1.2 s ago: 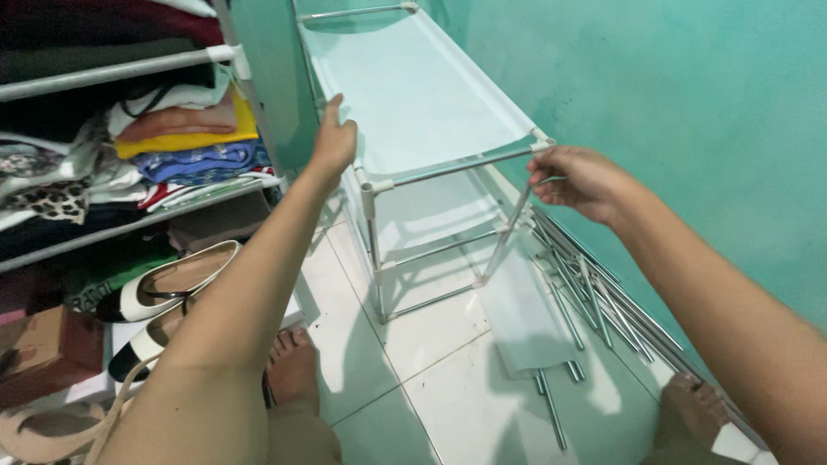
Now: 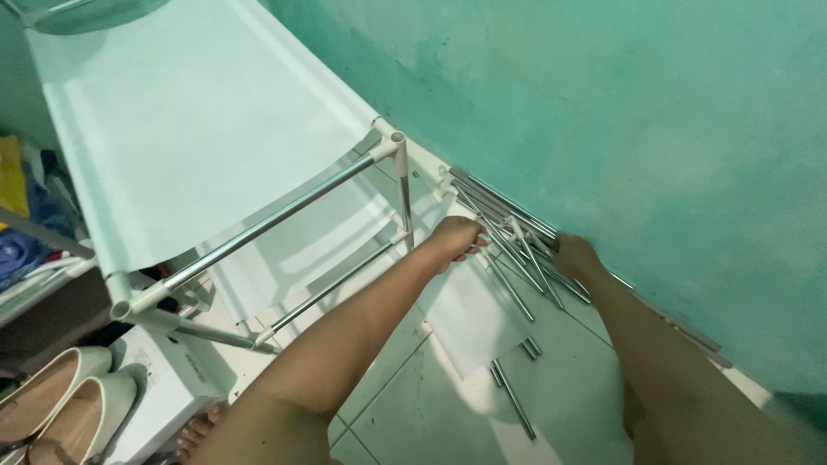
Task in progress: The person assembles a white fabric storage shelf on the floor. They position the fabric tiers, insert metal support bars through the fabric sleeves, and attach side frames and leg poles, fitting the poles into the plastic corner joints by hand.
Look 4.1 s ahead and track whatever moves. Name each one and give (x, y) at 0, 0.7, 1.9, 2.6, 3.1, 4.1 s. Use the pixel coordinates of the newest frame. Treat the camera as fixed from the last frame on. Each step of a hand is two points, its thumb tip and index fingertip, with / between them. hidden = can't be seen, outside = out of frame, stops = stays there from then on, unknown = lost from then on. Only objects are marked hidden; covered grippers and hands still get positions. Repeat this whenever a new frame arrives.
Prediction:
short metal pole with white corner joint: hidden (541, 256) (495, 136) outside outside outside
short metal pole with white corner joint: hidden (556, 252) (525, 147) outside outside outside
left hand: (479, 226)/(486, 231) (468, 241)/(473, 247) (494, 215)/(491, 213) outside outside/(139, 25) (178, 16)/(247, 53)
right hand: (550, 246)/(550, 240) (556, 284)/(564, 278) (503, 185)/(507, 181) (373, 65)/(371, 55) (400, 31)/(412, 35) (398, 48)/(417, 58)

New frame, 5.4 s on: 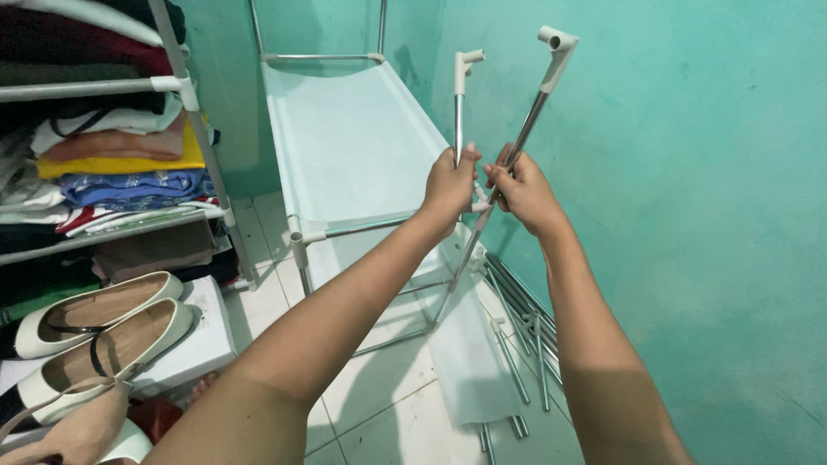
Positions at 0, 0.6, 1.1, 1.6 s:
short metal pole with white corner joint: (527, 124) (525, 137) (541, 135) (541, 135)
right hand: (487, 167)/(496, 172) (487, 181)/(495, 180) (625, 80)/(610, 80) outside

